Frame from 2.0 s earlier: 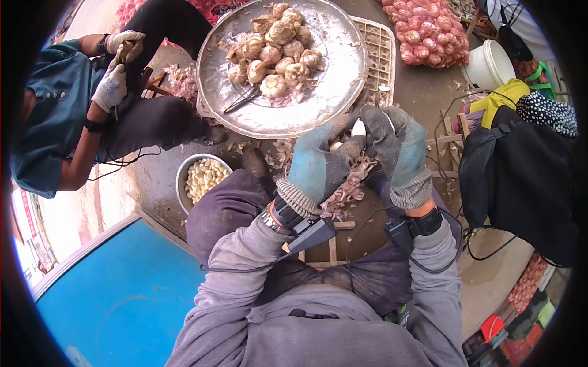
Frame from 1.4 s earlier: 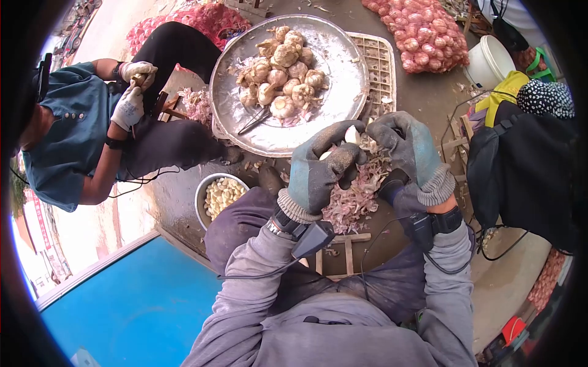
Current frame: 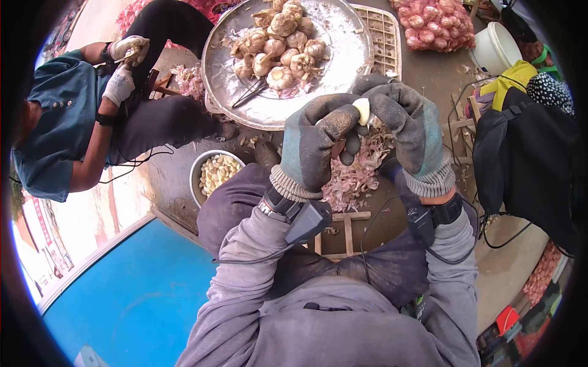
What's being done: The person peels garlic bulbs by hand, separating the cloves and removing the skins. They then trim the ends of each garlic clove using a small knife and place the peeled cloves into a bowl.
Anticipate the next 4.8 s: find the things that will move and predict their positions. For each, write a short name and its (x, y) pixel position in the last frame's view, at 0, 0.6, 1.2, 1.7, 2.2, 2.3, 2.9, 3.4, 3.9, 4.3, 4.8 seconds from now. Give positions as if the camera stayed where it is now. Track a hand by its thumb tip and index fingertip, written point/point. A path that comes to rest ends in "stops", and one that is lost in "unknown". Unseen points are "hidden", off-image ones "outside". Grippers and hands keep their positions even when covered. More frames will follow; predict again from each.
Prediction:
garlic clove: (362, 111) (357, 107) (352, 101) (359, 107) (363, 113) (360, 111) (348, 101) (384, 106) (231, 162) hidden hidden
handful of unpeeled garlic cloves: (324, 123) (327, 122) (324, 122) (328, 125) (330, 128) (328, 127) (329, 147) (295, 148) (248, 151) (211, 148) (278, 114)
left hand: (350, 110)/(359, 106) (360, 119)/(359, 107) (351, 115)/(355, 101) (358, 117)/(364, 108) (362, 120)/(369, 109) (361, 116)/(369, 106) (344, 107)/(356, 102) (348, 112)/(356, 121) (208, 101)/(253, 103) (168, 113)/(207, 98) (235, 81)/(276, 58)
right hand: (378, 100)/(365, 100) (372, 103)/(370, 99) (364, 108)/(365, 105) (372, 114)/(368, 115) (387, 108)/(385, 110) (395, 103)/(392, 107) (373, 136)/(370, 119) (384, 112)/(378, 96) (235, 168)/(231, 154) (270, 167)/(264, 151) (320, 132)/(320, 112)

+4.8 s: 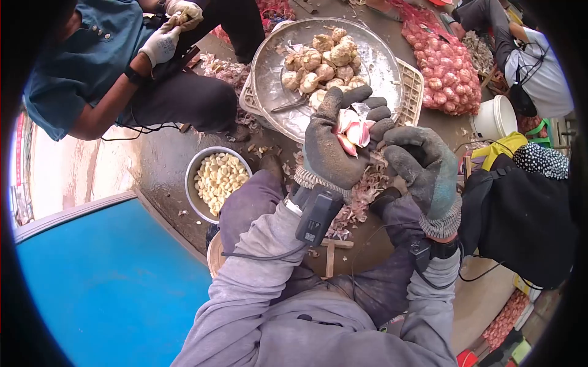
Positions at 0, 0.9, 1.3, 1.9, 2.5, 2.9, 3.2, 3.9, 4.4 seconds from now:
garlic clove: hidden (404, 148) (409, 148) (411, 147) (423, 149) (411, 146) (408, 148) (391, 123) (413, 156)
handful of unpeeled garlic cloves: (352, 132) (396, 150) (383, 148) (387, 170) (392, 171) (388, 161) (386, 155) hidden hidden
left hand: (328, 92)/(364, 89) (396, 129)/(413, 119) (376, 119)/(393, 119) (401, 155)/(412, 136) (410, 143)/(417, 140) (408, 149)/(407, 143) (406, 154)/(405, 148) (390, 127)/(395, 126) (414, 167)/(415, 155)
right hand: (388, 156)/(388, 141) (402, 170)/(409, 156) (424, 156)/(417, 150) (425, 152)/(416, 146) (422, 160)/(428, 149) (418, 159)/(419, 150) (417, 159)/(416, 152) (395, 149)/(406, 142) (448, 164)/(436, 156)

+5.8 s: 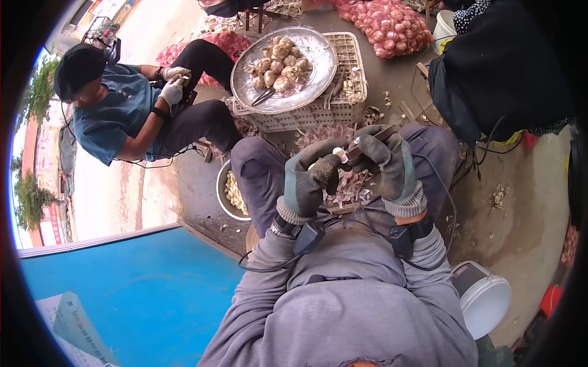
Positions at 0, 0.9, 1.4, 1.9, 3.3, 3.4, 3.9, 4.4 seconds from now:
garlic clove: (340, 154) (274, 160) hidden hidden hidden hidden hidden hidden
handful of unpeeled garlic cloves: hidden hidden (226, 199) (225, 198) (279, 207) (279, 206) (276, 189) (282, 191)
small knife: (372, 142) (365, 146) (346, 150) (335, 149) (318, 168) (319, 169) (315, 176) (322, 170)
left hand: (337, 160)/(343, 150) (261, 163)/(273, 149) (205, 190)/(219, 184) (209, 191)/(223, 179) (271, 174)/(294, 165) (272, 174)/(293, 164) (287, 179)/(297, 172) (297, 183)/(303, 174)
right hand: (368, 137)/(360, 133) (358, 147)/(354, 144) (342, 145)/(338, 146) (327, 151)/(327, 148) (300, 184)/(298, 170) (300, 183)/(298, 171) (302, 179)/(298, 170) (309, 186)/(307, 176)

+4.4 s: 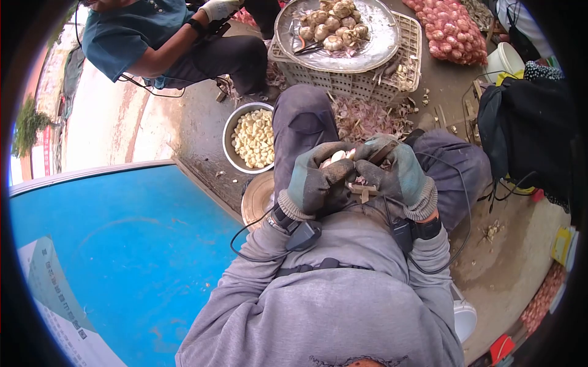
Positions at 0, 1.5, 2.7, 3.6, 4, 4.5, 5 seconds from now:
garlic clove: (340, 156) (344, 157) (356, 171) (349, 159) (351, 161) (358, 169) (354, 165)
handful of unpeeled garlic cloves: (325, 163) (331, 167) hidden (335, 165) (336, 167) (338, 170) (340, 172)
small knife: (379, 155) (385, 144) (394, 152) (389, 150) (399, 152) stops
left hand: (349, 161)/(353, 151) (356, 157)/(351, 144) (365, 177)/(363, 162) (357, 167)/(356, 152) (358, 169)/(358, 156) (365, 176)/(365, 157) (361, 173)/(362, 157)
right hand: (360, 168)/(359, 156) (380, 139)/(371, 132) (384, 155)/(376, 148) (380, 147)/(372, 144) (390, 149)/(383, 143) (383, 152)/(378, 146) (380, 154)/(376, 147)

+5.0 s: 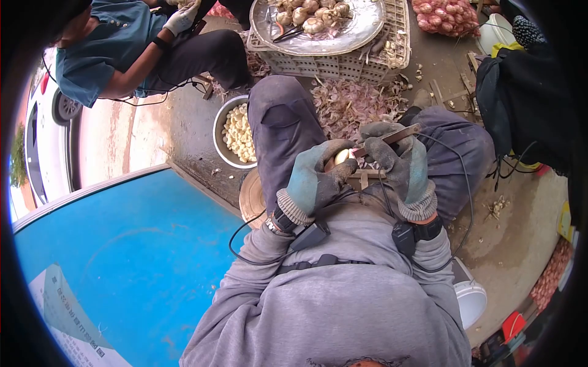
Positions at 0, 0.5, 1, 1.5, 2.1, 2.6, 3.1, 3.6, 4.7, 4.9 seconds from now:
garlic clove: (344, 156) (345, 158) (344, 158) (344, 156) (305, 144) (322, 148) (331, 157) (242, 136) hidden hidden
handful of unpeeled garlic cloves: (329, 165) (329, 165) (328, 165) (328, 165) (296, 182) (304, 174) (312, 165) hidden (320, 178) (324, 182)
small knife: (387, 139) (385, 139) (384, 141) (386, 138) (381, 142) (363, 149) (366, 151) (376, 143) (350, 151) (364, 151)
left hand: (352, 164)/(352, 146) (354, 165)/(351, 147) (352, 163)/(349, 147) (353, 162)/(351, 146) (301, 148)/(318, 138) (323, 153)/(333, 143) (338, 163)/(341, 150) (240, 141)/(249, 135) (314, 152)/(332, 156) (321, 145)/(346, 157)
right hand: (370, 143)/(366, 134) (376, 138)/(368, 131) (365, 144)/(362, 134) (374, 137)/(367, 133) (363, 147)/(358, 138) (344, 163)/(346, 156) (349, 164)/(352, 162) (360, 153)/(362, 155) (332, 165)/(322, 137) (343, 159)/(337, 133)

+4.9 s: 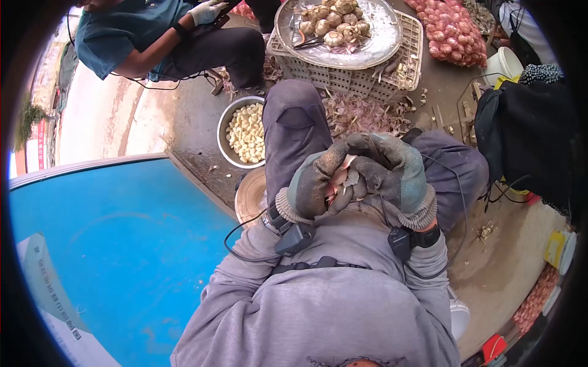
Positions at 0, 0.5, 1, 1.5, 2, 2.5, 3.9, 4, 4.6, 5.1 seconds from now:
garlic clove: (348, 161) (359, 150) (362, 155) (358, 164) (340, 157) hidden hidden hidden hidden hidden
garlic clove: hidden hidden hidden hidden hidden hidden (343, 147) (347, 145) (368, 149) (375, 158)
handful of unpeeled garlic cloves: (334, 183) (339, 165) (338, 165) (331, 176) (322, 188) (235, 165) (333, 157) (335, 156) (345, 161) hidden
small knife: (377, 158) (391, 151) (396, 152) (396, 155) (403, 152) (384, 153) (377, 155) (373, 156) (396, 158) (402, 162)
left hand: (337, 149)/(358, 163) (362, 163)/(364, 149) (359, 162)/(360, 150) (359, 160)/(364, 156) (333, 153)/(345, 143) (223, 134)/(231, 125) (350, 142)/(343, 109) (355, 147)/(348, 111) (360, 163)/(361, 133) (381, 160)/(385, 155)
right hand: (357, 163)/(354, 139) (373, 150)/(372, 137) (381, 153)/(377, 143) (376, 154)/(376, 142) (388, 148)/(386, 145) (371, 153)/(367, 152) (354, 157)/(363, 141) (351, 157)/(361, 138) (373, 156)/(373, 144) (386, 161)/(383, 151)

